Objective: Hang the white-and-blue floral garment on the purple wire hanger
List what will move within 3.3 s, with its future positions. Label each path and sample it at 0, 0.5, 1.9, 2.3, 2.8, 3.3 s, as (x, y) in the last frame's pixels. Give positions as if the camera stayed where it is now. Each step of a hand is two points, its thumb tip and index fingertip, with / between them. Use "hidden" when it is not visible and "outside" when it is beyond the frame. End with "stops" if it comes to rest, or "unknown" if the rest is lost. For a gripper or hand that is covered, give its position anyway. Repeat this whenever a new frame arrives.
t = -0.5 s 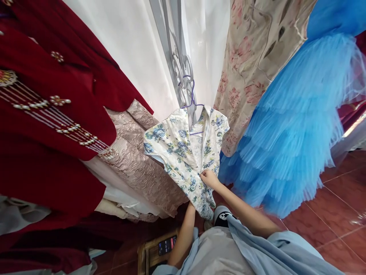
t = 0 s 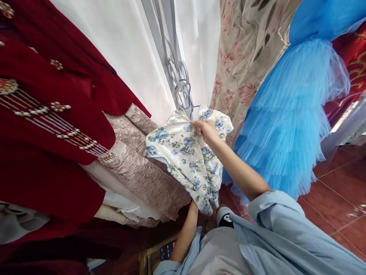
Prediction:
white-and-blue floral garment: (192, 157) (194, 158) (207, 156) (216, 181) (227, 155) (197, 151)
right hand: (191, 125)/(197, 131) (189, 107)/(194, 113) (191, 170)/(191, 157) (211, 172)/(217, 175) (225, 111)/(224, 114) (216, 116)/(213, 118)

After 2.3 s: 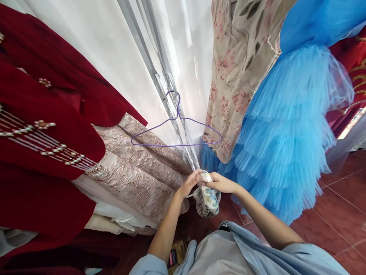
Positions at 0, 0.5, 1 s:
white-and-blue floral garment: (208, 196) (219, 169) (188, 164)
left hand: (201, 179)/(206, 176) (198, 190)/(199, 195) (135, 172)/(139, 173)
right hand: (203, 186)/(209, 189) (216, 122)/(217, 125) (207, 127)/(206, 128)

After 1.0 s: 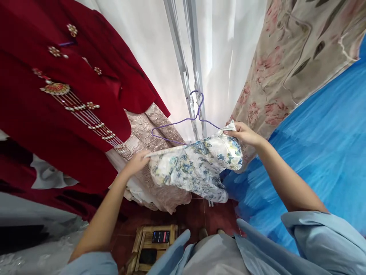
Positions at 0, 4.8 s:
left hand: (149, 158)/(152, 160) (199, 202)/(199, 193)
right hand: (224, 135)/(223, 135) (199, 189)/(200, 195)

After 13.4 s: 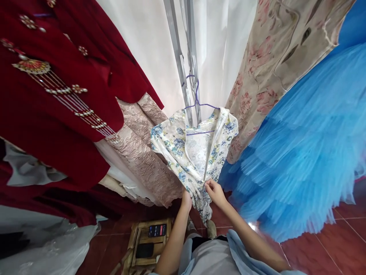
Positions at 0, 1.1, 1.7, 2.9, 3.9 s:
white-and-blue floral garment: (196, 154) (196, 141) (195, 152) (197, 150) (224, 198)
left hand: (186, 182)/(188, 181) (211, 190)/(212, 193) (182, 130)/(185, 122) (168, 145)/(174, 147) (195, 193)/(187, 196)
right hand: (204, 184)/(206, 187) (199, 103)/(196, 109) (193, 116)/(196, 121) (183, 168)/(185, 156) unknown

